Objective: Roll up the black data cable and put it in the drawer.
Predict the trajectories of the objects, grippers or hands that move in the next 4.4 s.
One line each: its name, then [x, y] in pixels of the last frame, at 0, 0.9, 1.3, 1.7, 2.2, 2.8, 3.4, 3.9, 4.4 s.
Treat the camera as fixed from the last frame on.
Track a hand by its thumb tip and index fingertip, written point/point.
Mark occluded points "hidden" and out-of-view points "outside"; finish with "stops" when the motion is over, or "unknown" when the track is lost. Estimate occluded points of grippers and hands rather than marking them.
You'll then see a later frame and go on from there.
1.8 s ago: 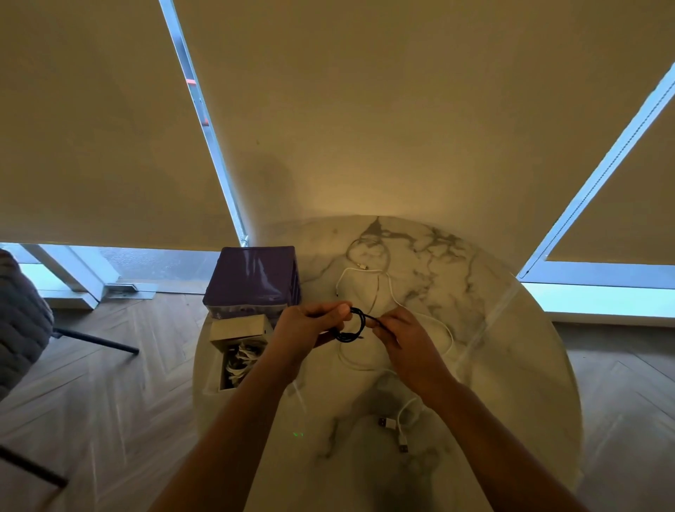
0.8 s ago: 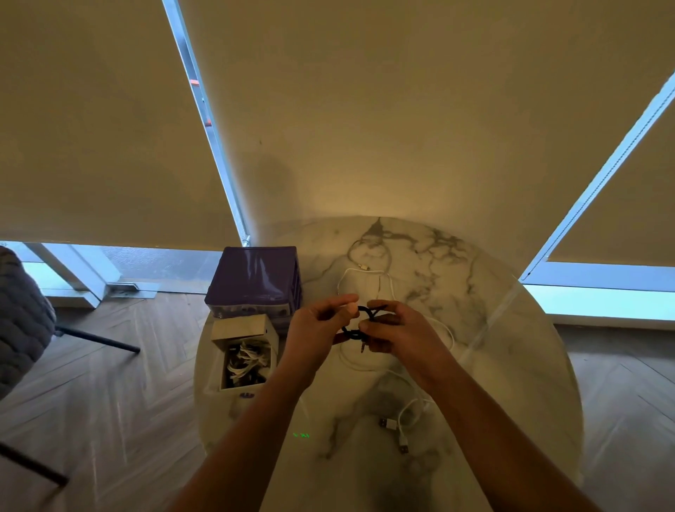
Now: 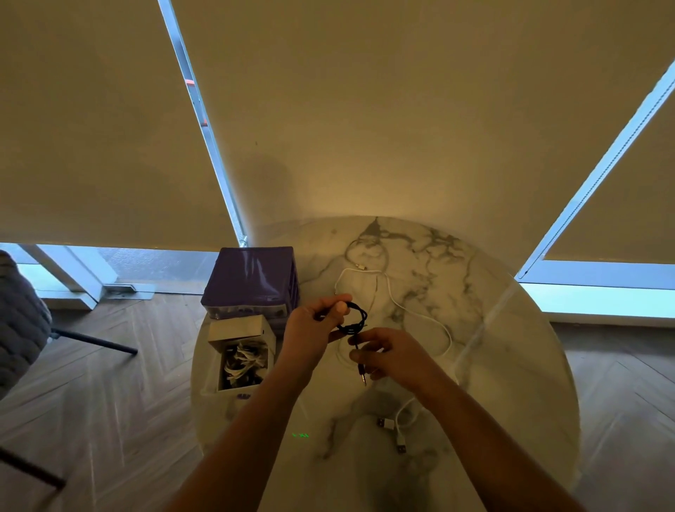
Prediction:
black data cable: [351, 321] [352, 331] [351, 328] [347, 328] [352, 329] [358, 319] [354, 325] [352, 335] [350, 337]
left hand: [340, 303]/[349, 296] [362, 311]/[358, 308] [355, 310]/[361, 313] [345, 310]/[356, 314] [345, 310]/[353, 312] [349, 305]/[361, 303] [339, 308]/[351, 310] [343, 317]/[351, 324] [340, 332]/[344, 323]
right hand: [351, 354]/[348, 342] [373, 330]/[368, 322] [369, 330]/[364, 325] [364, 333]/[357, 323] [363, 334]/[358, 318] [348, 337]/[350, 319] [355, 336]/[357, 326] [360, 338]/[355, 318] [358, 335]/[347, 316]

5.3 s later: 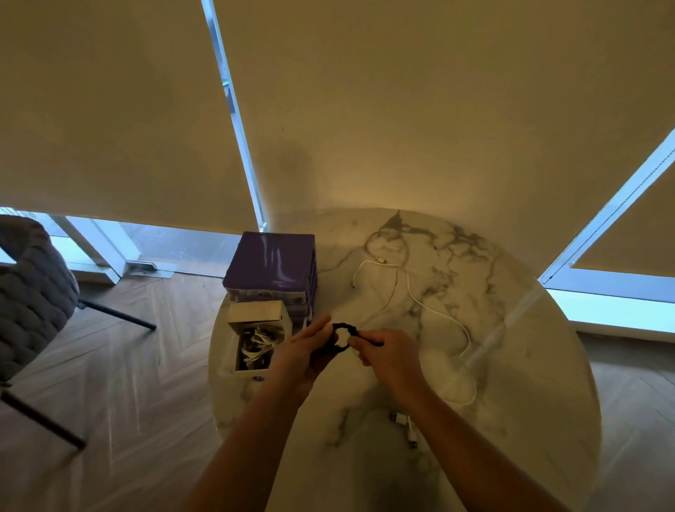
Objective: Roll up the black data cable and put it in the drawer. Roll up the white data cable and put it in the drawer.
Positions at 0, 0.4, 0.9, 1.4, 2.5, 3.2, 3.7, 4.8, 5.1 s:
black data cable: [342, 337] [302, 357] [270, 348] [265, 355] stops
white data cable: [380, 310] [380, 310] [380, 310] [380, 310] [380, 310] [380, 310] [380, 310] [355, 338] [369, 338]
left hand: [331, 331]/[333, 319] [287, 364]/[284, 346] [244, 363]/[243, 358] [249, 367]/[230, 358] [247, 366]/[229, 359] [323, 360]/[321, 359] [376, 412]/[373, 404] [367, 381]/[366, 376] [396, 354]/[402, 372]
right hand: [351, 336]/[348, 335] [310, 350]/[305, 340] [283, 339]/[283, 334] [272, 348]/[271, 340] [271, 348]/[269, 341] [369, 360]/[369, 362] [420, 405]/[425, 401] [415, 382]/[414, 376] [419, 339]/[406, 326]

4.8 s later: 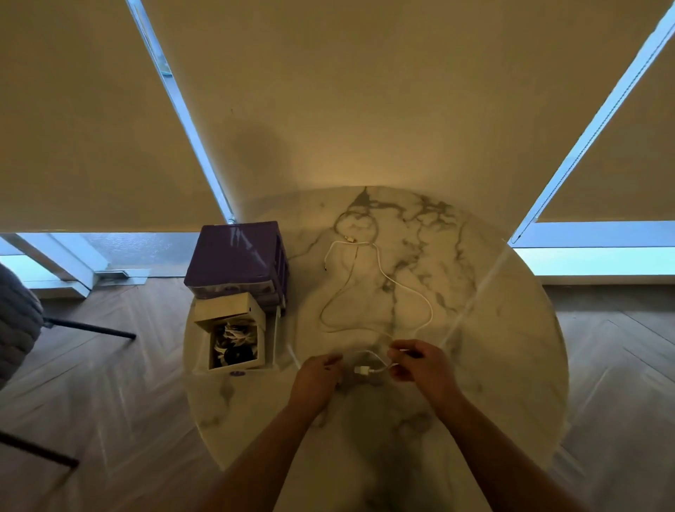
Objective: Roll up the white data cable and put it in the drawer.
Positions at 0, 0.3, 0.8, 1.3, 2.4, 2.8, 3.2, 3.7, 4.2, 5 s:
white data cable: [327, 320] [338, 317] [357, 245] [328, 261] [340, 233] [337, 224] [314, 253] [315, 259] [316, 268] [340, 261]
left hand: [345, 359]/[345, 355] [368, 329]/[376, 346] [305, 213]/[330, 222] [277, 203]/[309, 198] [311, 214]/[337, 236] [292, 212]/[319, 213] [280, 219]/[302, 209] [275, 231]/[292, 230] [280, 225]/[293, 226] [331, 253]/[353, 272]
right hand: [391, 354]/[390, 349] [389, 312]/[376, 301] [355, 268]/[343, 280] [329, 279]/[340, 289] [354, 206]/[348, 214] [357, 233]/[349, 243] [325, 267]/[310, 258] [340, 291]/[331, 299] [327, 302]/[331, 306] [347, 233]/[342, 238]

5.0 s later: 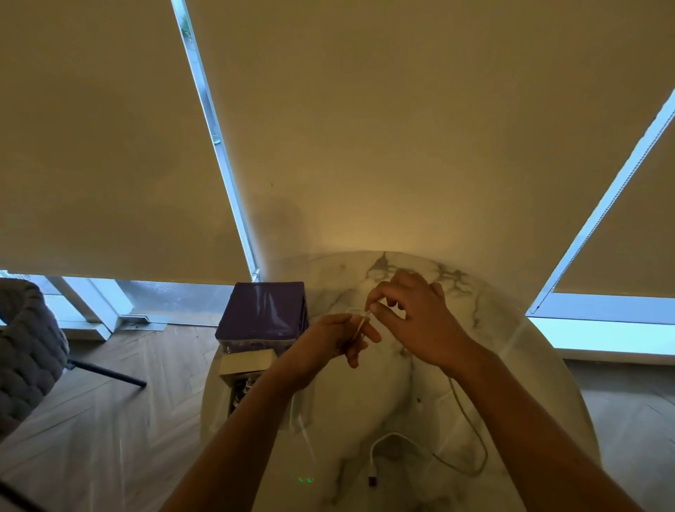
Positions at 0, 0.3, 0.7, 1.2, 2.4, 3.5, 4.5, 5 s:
white data cable: [361, 325] [352, 298] [326, 288] [325, 318] [361, 334] [366, 332] [369, 327] [365, 326]
left hand: [355, 319]/[375, 339] [334, 285]/[333, 307] [303, 271]/[314, 270] [305, 284]/[321, 275] [349, 317]/[341, 334] [350, 316]/[351, 334] [371, 318]/[368, 291] [368, 324]/[364, 295]
right hand: [371, 303]/[366, 307] [385, 301]/[371, 291] [379, 325]/[374, 326] [362, 349]/[368, 354] [386, 324]/[372, 303] [379, 327]/[372, 340] [384, 321]/[376, 340] [382, 321]/[374, 340]

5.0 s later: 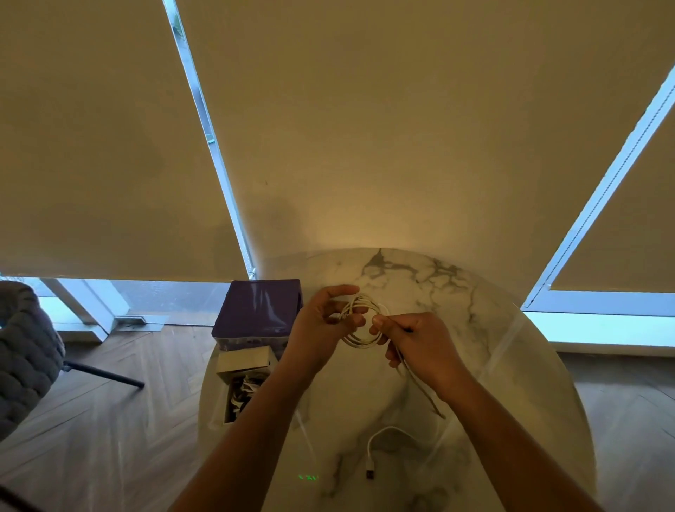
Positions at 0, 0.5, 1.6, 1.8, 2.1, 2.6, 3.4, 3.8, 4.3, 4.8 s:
white data cable: [361, 321] [376, 314] [369, 324] [368, 320] [356, 314] [342, 297] [360, 310] [356, 303] [339, 269] [313, 252]
left hand: [363, 318]/[359, 290] [366, 339]/[371, 296] [354, 325]/[363, 326] [350, 313]/[360, 320] [336, 307]/[348, 310] [322, 296]/[333, 297] [339, 307]/[346, 305] [337, 300]/[346, 298] [321, 273]/[329, 268] [293, 254]/[299, 249]
right hand: [377, 315]/[369, 334] [389, 307]/[379, 318] [384, 313]/[378, 324] [383, 309]/[377, 318] [376, 313]/[373, 336] [398, 365]/[395, 356] [374, 309]/[358, 297] [350, 334]/[348, 321] [359, 399]/[367, 391] [385, 414]/[393, 400]

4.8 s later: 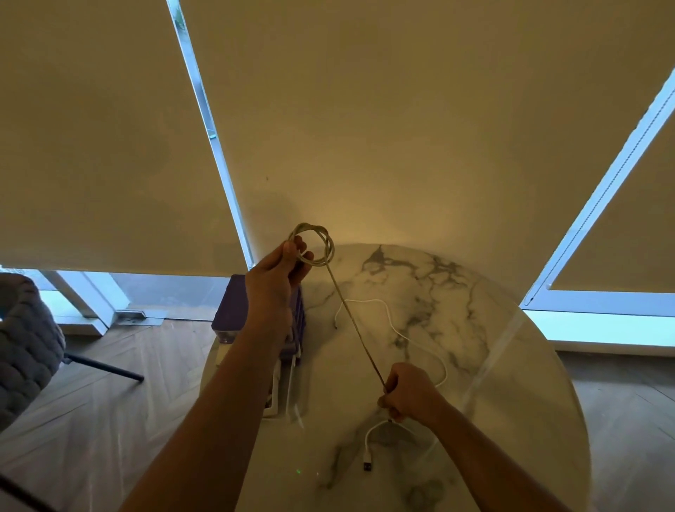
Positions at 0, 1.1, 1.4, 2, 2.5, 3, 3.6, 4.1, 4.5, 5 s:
white data cable: [313, 246] [356, 276] [358, 286] [349, 325] [336, 310] [345, 315] [359, 324] [358, 319] [362, 318] [342, 302]
left hand: [293, 247]/[299, 242] [337, 274]/[349, 272] [342, 288]/[354, 295] [356, 303]/[358, 298] [328, 292]/[332, 288] [336, 299]/[342, 293] [356, 308]/[362, 299] [353, 300]/[354, 291] [351, 300]/[357, 294] [332, 286]/[339, 283]
right hand: [383, 407]/[391, 393] [371, 300]/[360, 306] [382, 290]/[368, 292] [365, 309]/[358, 314] [418, 331]/[414, 314] [418, 323]/[417, 317] [407, 296]/[398, 288] [371, 331]/[358, 309] [358, 339]/[372, 298] [364, 391]/[362, 381]

